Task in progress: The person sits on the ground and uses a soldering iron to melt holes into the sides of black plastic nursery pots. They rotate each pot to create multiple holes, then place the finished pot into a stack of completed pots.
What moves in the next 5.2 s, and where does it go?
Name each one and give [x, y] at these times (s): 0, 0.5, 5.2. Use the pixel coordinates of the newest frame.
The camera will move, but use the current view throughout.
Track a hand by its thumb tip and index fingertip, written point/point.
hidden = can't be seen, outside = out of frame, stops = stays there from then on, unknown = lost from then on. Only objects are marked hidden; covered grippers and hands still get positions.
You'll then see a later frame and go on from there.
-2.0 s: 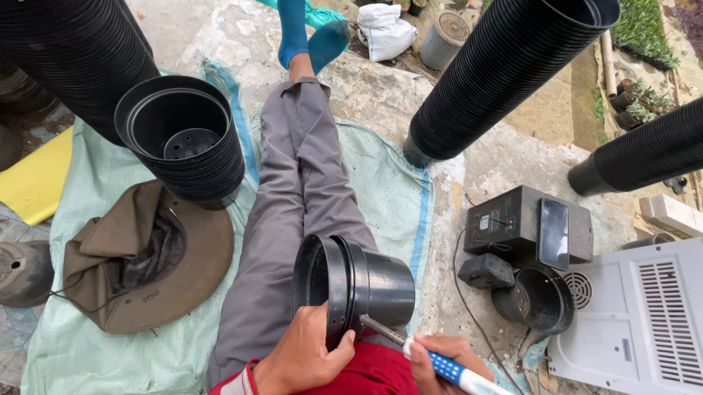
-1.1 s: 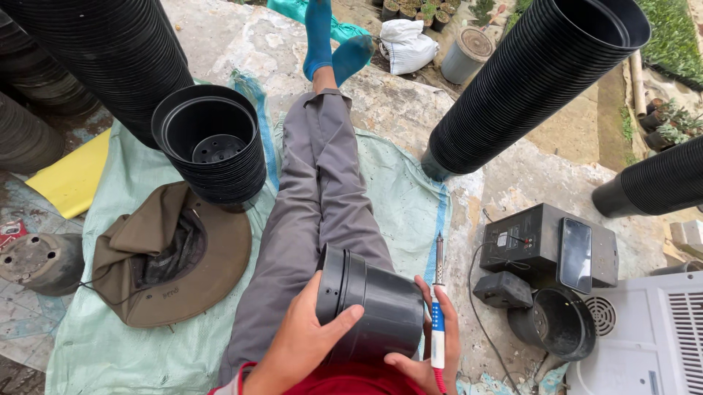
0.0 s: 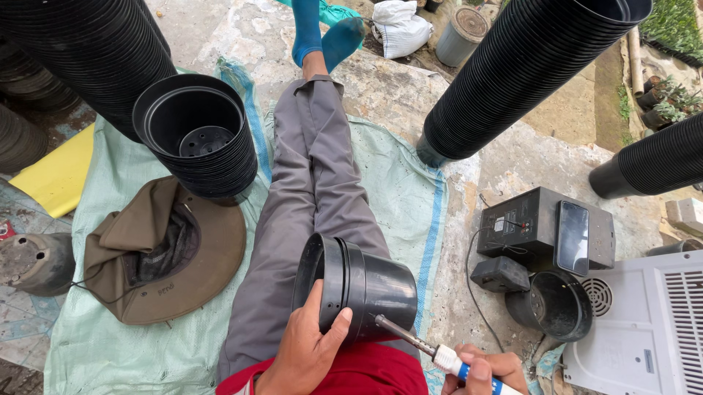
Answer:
glossy black plastic pot: [379, 293] [380, 293] [191, 117]
left hand: [347, 311]/[325, 281] [348, 313]/[331, 284] [433, 299]/[422, 284]
right hand: [478, 356]/[473, 365] [462, 350]/[461, 360] unknown

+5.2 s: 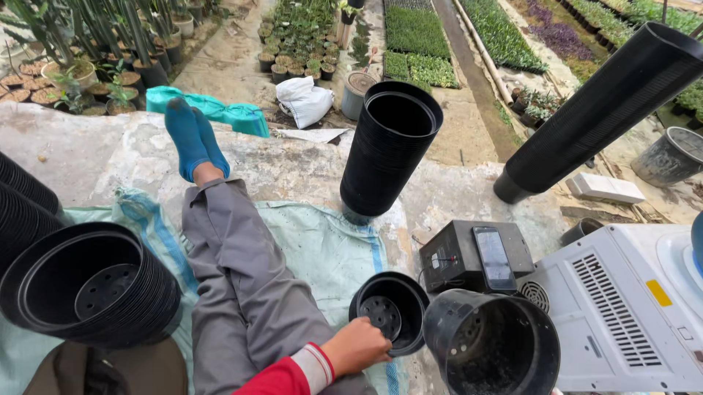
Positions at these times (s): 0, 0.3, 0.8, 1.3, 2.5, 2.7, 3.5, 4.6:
blue and white soldering iron: hidden outside outside [466, 375] [390, 359] [435, 374] outside outside
dusty black plastic pot with rim holes: hidden [490, 360] [498, 340] [352, 336] [221, 363] [238, 366] [233, 358] [231, 370]
glossy black plastic pot: [389, 313] [389, 312] [407, 329] [398, 370] [291, 360] [303, 369] [295, 354] [297, 359]
left hand: [396, 366]/[381, 354] [397, 353]/[380, 350] [397, 376]/[396, 369] outside outside/[242, 379] outside/[257, 373] [267, 391]/[242, 371] outside/[250, 381]

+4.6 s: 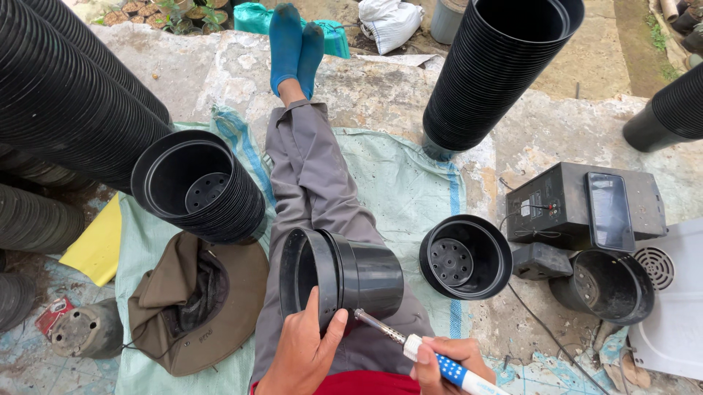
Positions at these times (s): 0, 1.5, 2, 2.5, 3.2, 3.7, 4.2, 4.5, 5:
blue and white soldering iron: [428, 357] [437, 305] [423, 319] [455, 331] [454, 358] [445, 355] [432, 362] [432, 358] [485, 290]
dusty black plastic pot with rim holes: [308, 276] [328, 281] [327, 284] [331, 285] [332, 288] [333, 288] [331, 293] [339, 299] [367, 286]
glossy black plastic pot: [367, 279] [382, 284] [377, 288] [385, 288] [388, 287] [389, 287] [390, 290] [395, 293] [427, 295]
left hand: [341, 314]/[324, 289] [331, 288]/[344, 263] [330, 292]/[351, 282] [351, 302]/[358, 305] [355, 310]/[355, 320] [357, 310]/[357, 321] [355, 321]/[366, 311] [374, 344]/[371, 320] [381, 357]/[383, 333]
right hand: [426, 345]/[433, 344] [393, 326]/[418, 303] [389, 332]/[403, 320] [440, 358]/[451, 321] [454, 350]/[454, 339] [443, 350]/[444, 336] [422, 351]/[429, 339] [415, 347]/[425, 336] [468, 293]/[475, 275]

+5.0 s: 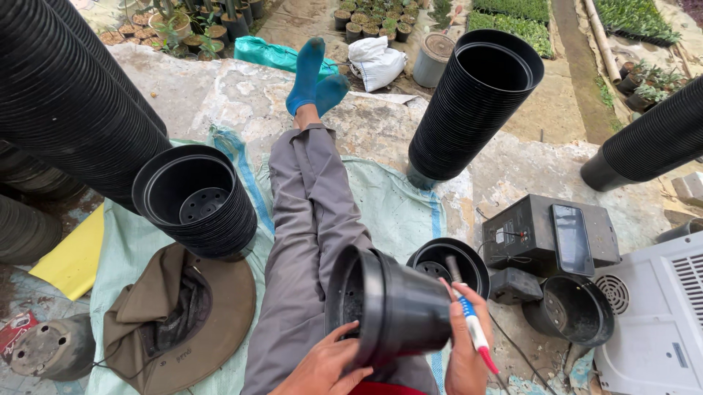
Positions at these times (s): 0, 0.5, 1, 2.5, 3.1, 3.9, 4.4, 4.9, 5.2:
blue and white soldering iron: [466, 306] [435, 315] [464, 340] [436, 364] [415, 361] [518, 366] [560, 385] [550, 382] [549, 385]
dusty black plastic pot with rim holes: [356, 302] [317, 314] [314, 310] [315, 313] [318, 318] [210, 260] [146, 184] [463, 262] [455, 277]
glossy black plastic pot: [412, 311] [372, 317] [368, 309] [370, 309] [372, 311] [281, 232] [235, 211] [184, 187] [184, 187]
left hand: [367, 372]/[370, 348] [327, 307]/[339, 306] [340, 322]/[341, 324] [343, 332]/[346, 327] [345, 371]/[352, 334] [257, 294]/[254, 274] [221, 238]/[200, 226] [444, 315]/[462, 300] [452, 322]/[448, 311]
right hand: [450, 309]/[456, 292] [390, 340]/[418, 311] [451, 347]/[463, 327] [433, 352]/[429, 349] [397, 352]/[402, 341] [524, 336]/[523, 330] [567, 375]/[573, 363] [542, 361]/[546, 355] [553, 344]/[550, 338]

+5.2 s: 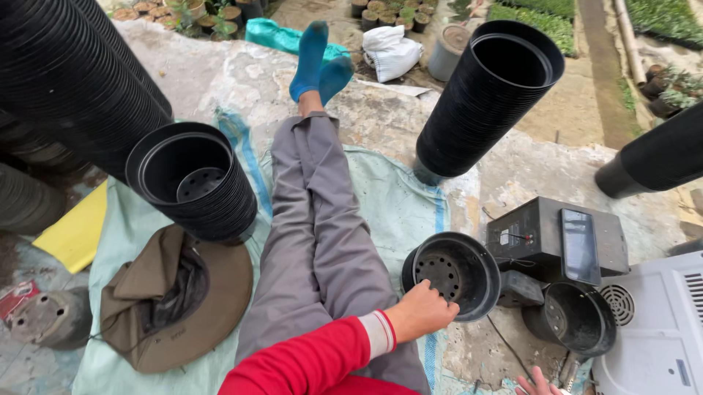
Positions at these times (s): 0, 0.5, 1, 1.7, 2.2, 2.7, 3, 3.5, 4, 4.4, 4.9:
blue and white soldering iron: [543, 393] outside [517, 383] [475, 321] [484, 316] [484, 318] [492, 329] [452, 319] [452, 325] [483, 359] [441, 389]
dusty black plastic pot with rim holes: [455, 276] [413, 256] [417, 254] [416, 256] [423, 261] [418, 266] [400, 249] [344, 297] [321, 298] [315, 295] [315, 295]
glossy black plastic pot: [411, 274] [411, 274] [411, 274] [411, 274] [500, 286] [497, 287] [497, 269] [405, 313] [374, 303] [364, 305] [352, 301]
left hand: [448, 322]/[444, 311] [440, 288]/[424, 290] [439, 290]/[422, 291] [440, 295]/[425, 297] [445, 306]/[430, 306] [446, 307]/[431, 311] [422, 284]/[412, 284] [366, 350]/[365, 316] [349, 348]/[342, 327] [328, 322]/[333, 308] [337, 327]/[339, 317]
right hand: [550, 352]/[548, 345] [539, 361]/[540, 351] [504, 367]/[510, 363] [446, 301]/[464, 301] [454, 303]/[473, 302] [458, 304]/[474, 304] [462, 314]/[482, 312] [414, 344]/[444, 301] [444, 336]/[446, 307] [486, 371]/[487, 348] [444, 383]/[446, 379]

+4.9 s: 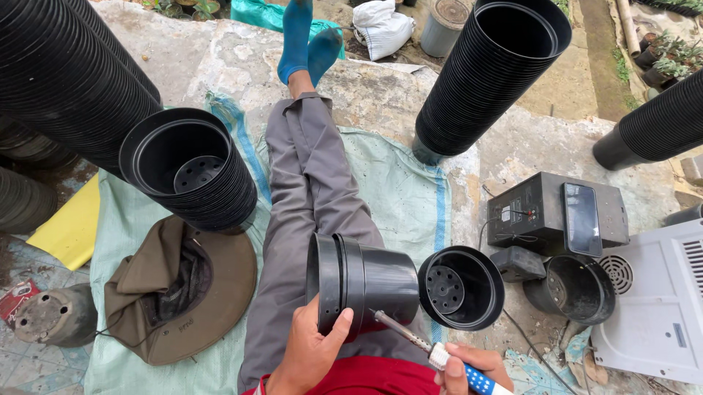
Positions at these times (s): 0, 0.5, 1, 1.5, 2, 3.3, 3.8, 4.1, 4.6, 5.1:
blue and white soldering iron: [450, 363] [437, 361] [433, 363] [425, 361] [460, 289] [438, 320] [453, 367] [443, 362] [435, 361] [433, 355]
dusty black plastic pot with rim holes: [324, 280] [324, 280] [324, 282] [328, 291] [355, 286] [318, 280] [323, 285] [324, 286] [324, 287] [328, 294]
glossy black plastic pot: [379, 285] [378, 286] [379, 286] [384, 289] [405, 303] [372, 291] [379, 291] [380, 292] [382, 293] [386, 293]
left hand: [348, 310]/[349, 300] [348, 310]/[348, 306] [349, 312]/[350, 307] [357, 341]/[359, 306] [352, 348]/[361, 311] [338, 304]/[341, 303] [347, 314]/[347, 308] [347, 313]/[353, 308] [350, 314]/[351, 317] [358, 346]/[361, 312]
right hand: [453, 358]/[454, 353] [435, 353]/[438, 347] [427, 352]/[433, 346] [411, 349]/[424, 345] [450, 292]/[455, 270] [426, 335]/[433, 307] [460, 366]/[457, 353] [449, 356]/[444, 348] [434, 354]/[435, 345] [424, 345]/[429, 338]

